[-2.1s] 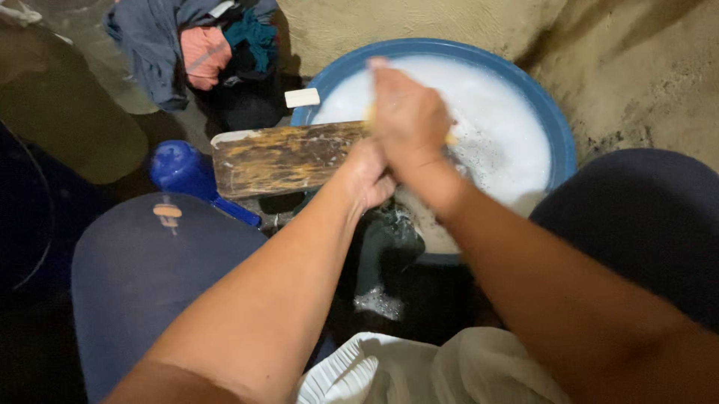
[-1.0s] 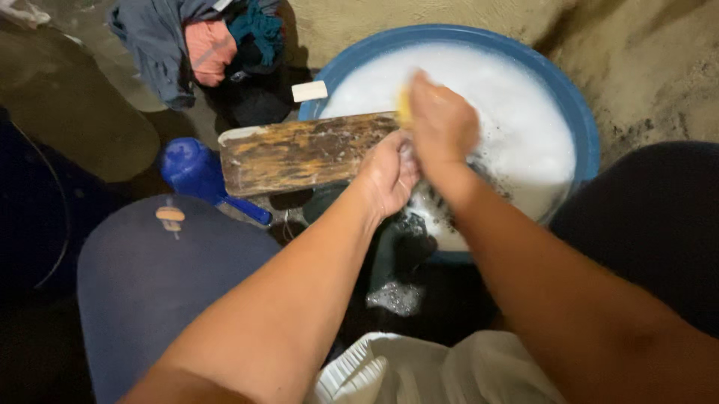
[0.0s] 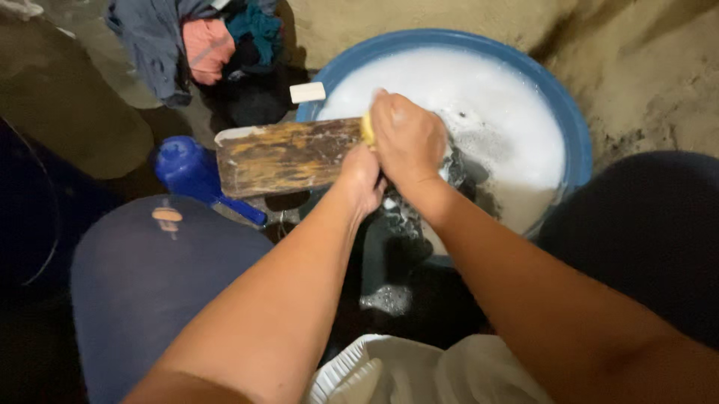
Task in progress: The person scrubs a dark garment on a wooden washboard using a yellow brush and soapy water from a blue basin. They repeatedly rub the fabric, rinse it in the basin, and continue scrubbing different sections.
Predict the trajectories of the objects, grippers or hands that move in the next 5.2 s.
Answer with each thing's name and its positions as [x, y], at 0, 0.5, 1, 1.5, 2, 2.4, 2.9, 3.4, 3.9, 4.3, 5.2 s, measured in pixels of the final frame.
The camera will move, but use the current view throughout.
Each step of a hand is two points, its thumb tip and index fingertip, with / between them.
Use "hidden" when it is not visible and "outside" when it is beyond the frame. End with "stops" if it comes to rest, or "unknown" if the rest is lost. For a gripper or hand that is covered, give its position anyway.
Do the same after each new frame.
dark garment with white stripes: [404, 219] [397, 198] [392, 208] [390, 221] [393, 201] [372, 218] [370, 216] [360, 202] [366, 167] [369, 157] [318, 170]
yellow scrub brush: [373, 129] [474, 250] [474, 250] [474, 250] [474, 250] [474, 250] [469, 230] [403, 229] [434, 105] [267, 142] [315, 105]
left hand: [384, 137]/[401, 140] [389, 116]/[395, 115] [397, 138]/[392, 107] [386, 155]/[391, 125] [350, 113]/[356, 99] [302, 131]/[308, 127] [290, 152]/[294, 152] [254, 110]/[247, 111] [233, 127]/[225, 129] [227, 164]/[220, 173] [225, 160]/[232, 171]
right hand: [399, 108]/[400, 120] [434, 129]/[416, 138] [423, 141]/[404, 146] [403, 162]/[409, 155] [415, 122]/[424, 114] [418, 157]/[428, 159] [432, 194]/[447, 201] [392, 195]/[402, 185] [394, 85]/[421, 84] [232, 125]/[259, 135] [296, 121]/[298, 121]

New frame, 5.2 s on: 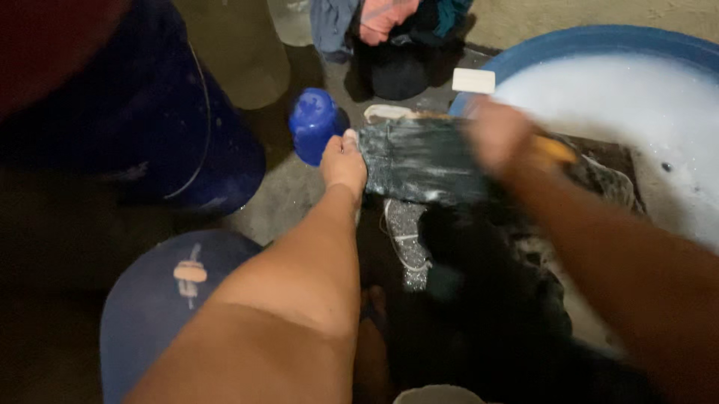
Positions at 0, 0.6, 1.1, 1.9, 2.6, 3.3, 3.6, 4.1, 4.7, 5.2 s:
dark garment with white stripes: [444, 180] [450, 187] [519, 185] [476, 195] [567, 186] [520, 196] [470, 192] [470, 187] [474, 187] [501, 198]
yellow scrub brush: [534, 144] [540, 141] [477, 166] [600, 212] [715, 264] [483, 199] [569, 219] [575, 188] [627, 188] [627, 233]
left hand: [344, 136]/[347, 148] [348, 146]/[352, 157] [344, 144]/[351, 163] [340, 139]/[336, 154] [376, 82]/[384, 75] [392, 165]/[351, 141] [398, 169]/[357, 140] [396, 165]/[361, 134] [393, 163]/[365, 138] [414, 135]/[398, 123]
right hand: [447, 119]/[447, 117] [465, 102]/[468, 108] [404, 137]/[405, 142] [556, 161]/[575, 160] [697, 181]/[693, 179] [393, 126]/[416, 128] [480, 159]/[481, 164] [489, 152]/[496, 152] [518, 148]/[532, 147] [583, 176]/[596, 190]

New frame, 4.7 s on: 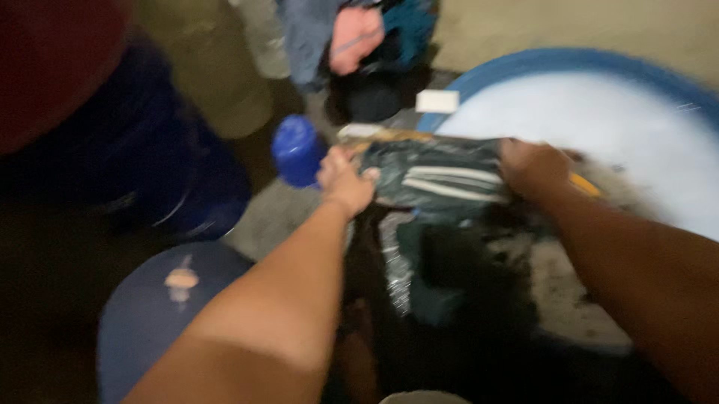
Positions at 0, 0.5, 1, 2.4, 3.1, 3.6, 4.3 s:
dark garment with white stripes: [449, 191] [474, 200] [471, 197] [441, 199] [531, 231] [657, 188] [704, 204]
yellow scrub brush: [567, 180] [570, 217] [415, 161] [587, 175] [616, 210] outside outside
left hand: [373, 173]/[347, 152] [389, 146]/[375, 136] [339, 153]/[311, 168] [336, 148]/[317, 160] [638, 63]/[604, 62] [629, 220]/[585, 174] [647, 209]/[636, 198]
right hand: [485, 153]/[499, 151] [547, 175]/[562, 188] [365, 144]/[372, 145] [513, 162]/[523, 154] [568, 160]/[562, 151] outside outside

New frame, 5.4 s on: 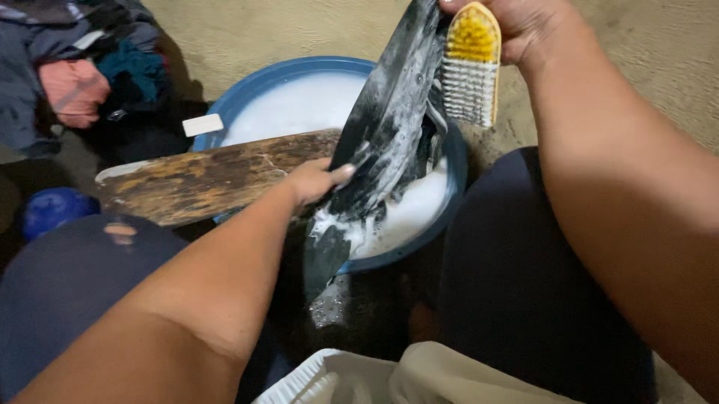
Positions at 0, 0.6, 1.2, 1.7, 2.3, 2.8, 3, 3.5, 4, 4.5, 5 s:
dark garment with white stripes: [380, 146] [323, 177] [255, 229] [258, 220] [247, 222] [256, 224] [262, 218] [269, 201] [256, 209] [252, 195] [263, 194]
yellow scrub brush: [472, 65] [459, 117] [385, 143] [338, 160] [321, 156] [338, 178] [354, 183] [375, 186] [287, 170] [360, 156] [369, 155]
left hand: [353, 168]/[351, 171] [225, 129]/[233, 144] [172, 205]/[137, 205] [170, 206]/[139, 207] [173, 206]/[143, 208] [161, 213]/[130, 214] [172, 203]/[147, 191] [187, 174]/[156, 170] [224, 207]/[177, 184] [225, 206]/[181, 178] [226, 209]/[185, 181]
right hand: [445, 11]/[439, 15] [396, 80]/[410, 76] [208, 137]/[229, 134] [285, 156]/[293, 153] [263, 152]/[277, 151] [306, 162]/[322, 155] [310, 159]/[325, 155] [345, 139]/[371, 152] [254, 152]/[257, 145] [291, 160]/[294, 156] [301, 152]/[302, 148]

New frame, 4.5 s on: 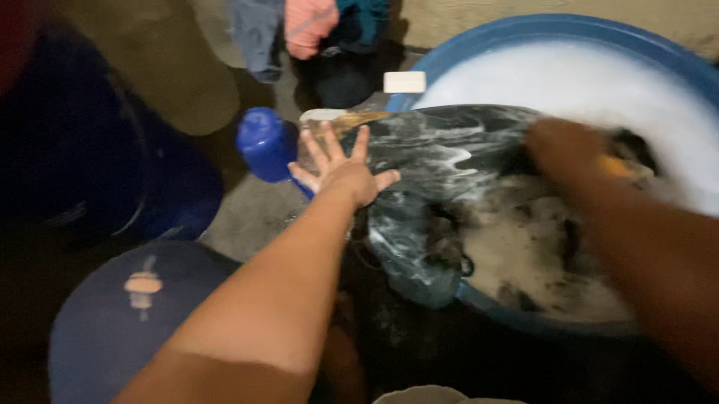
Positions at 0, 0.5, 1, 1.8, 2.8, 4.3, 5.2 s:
dark garment with white stripes: [438, 174] [451, 177] [446, 177] [441, 210] [440, 181] [455, 173] [458, 154]
yellow scrub brush: [601, 164] [617, 167] [549, 140] [472, 175] [525, 145] [593, 176] [553, 157]
left hand: [405, 178]/[365, 128] [403, 182]/[367, 132] [404, 184]/[369, 132] [404, 181]/[370, 130] [406, 180]/[369, 130] [431, 200]/[419, 185] [444, 192]/[438, 170]
right hand: [491, 137]/[496, 132] [510, 131]/[510, 123] [496, 129]/[494, 118] [423, 152]/[429, 151] [468, 116]/[474, 126] [581, 129]/[583, 133] [534, 115]/[551, 106]

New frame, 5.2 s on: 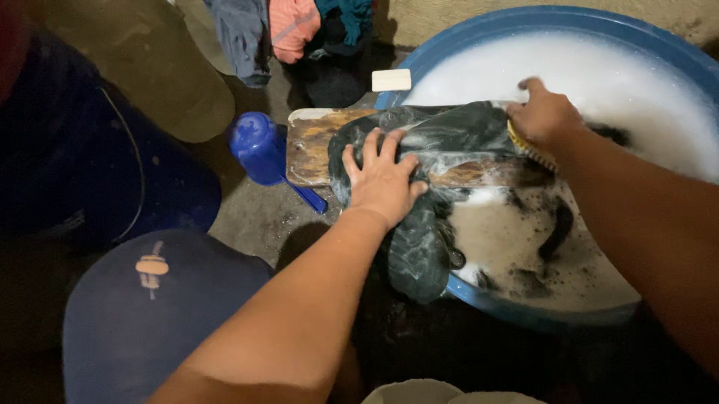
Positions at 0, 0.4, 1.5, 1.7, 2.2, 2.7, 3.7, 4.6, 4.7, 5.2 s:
dark garment with white stripes: [438, 151] [441, 158] [437, 164] [456, 139] [461, 140] [443, 165] [424, 201] [412, 206] [428, 188] [425, 197]
yellow scrub brush: [532, 148] [577, 139] [554, 146] [439, 165] [442, 164] [531, 192] [474, 210] [455, 157] [536, 162] [510, 169]
left hand: [424, 188]/[418, 167] [424, 181]/[415, 162] [412, 204]/[398, 157] [409, 205]/[395, 156] [410, 203]/[398, 154] [418, 208]/[415, 181] [405, 204]/[404, 165] [397, 195]/[379, 154] [397, 194]/[381, 150] [376, 161]/[361, 146]
right hand: [510, 108]/[527, 99] [521, 103]/[543, 99] [477, 121]/[482, 118] [436, 146]/[440, 143] [445, 127]/[452, 121] [507, 169]/[510, 146] [436, 180]/[450, 186] [388, 126]/[384, 116] [453, 133]/[457, 134] [464, 142]/[463, 118]

